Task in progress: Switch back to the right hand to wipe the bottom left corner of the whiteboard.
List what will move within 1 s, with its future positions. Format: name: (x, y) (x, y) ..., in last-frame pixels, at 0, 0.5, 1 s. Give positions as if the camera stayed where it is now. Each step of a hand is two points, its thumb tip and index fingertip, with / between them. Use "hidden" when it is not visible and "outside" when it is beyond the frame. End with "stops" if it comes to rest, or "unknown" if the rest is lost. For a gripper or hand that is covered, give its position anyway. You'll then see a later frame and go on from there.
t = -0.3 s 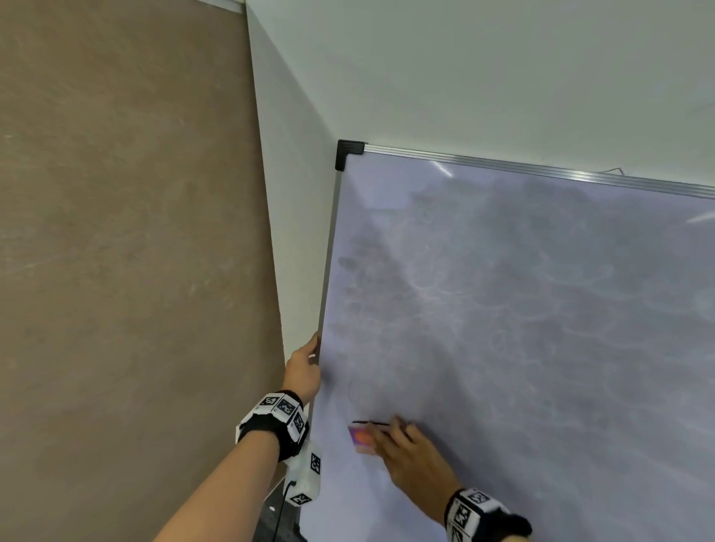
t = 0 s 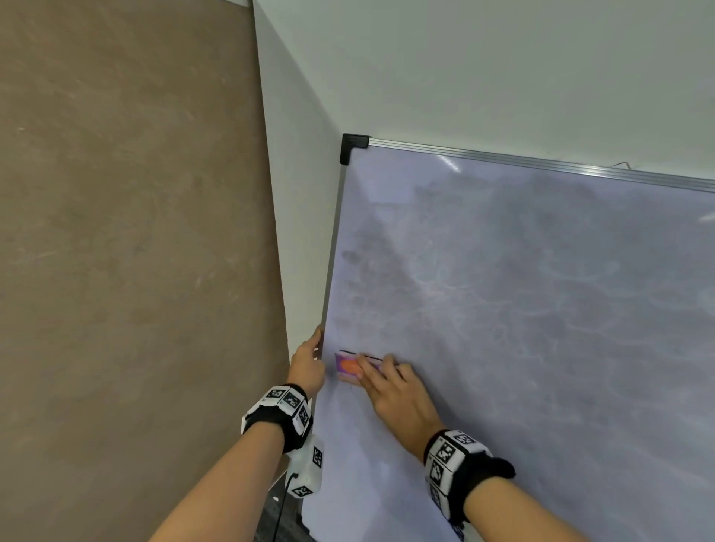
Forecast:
pink and purple whiteboard eraser: (356, 367) (364, 394) (424, 474)
left hand: (313, 368)/(328, 329) (318, 365)/(319, 329) (322, 371)/(312, 325)
right hand: (385, 398)/(363, 369) (394, 426)/(381, 406) (459, 508)/(447, 492)

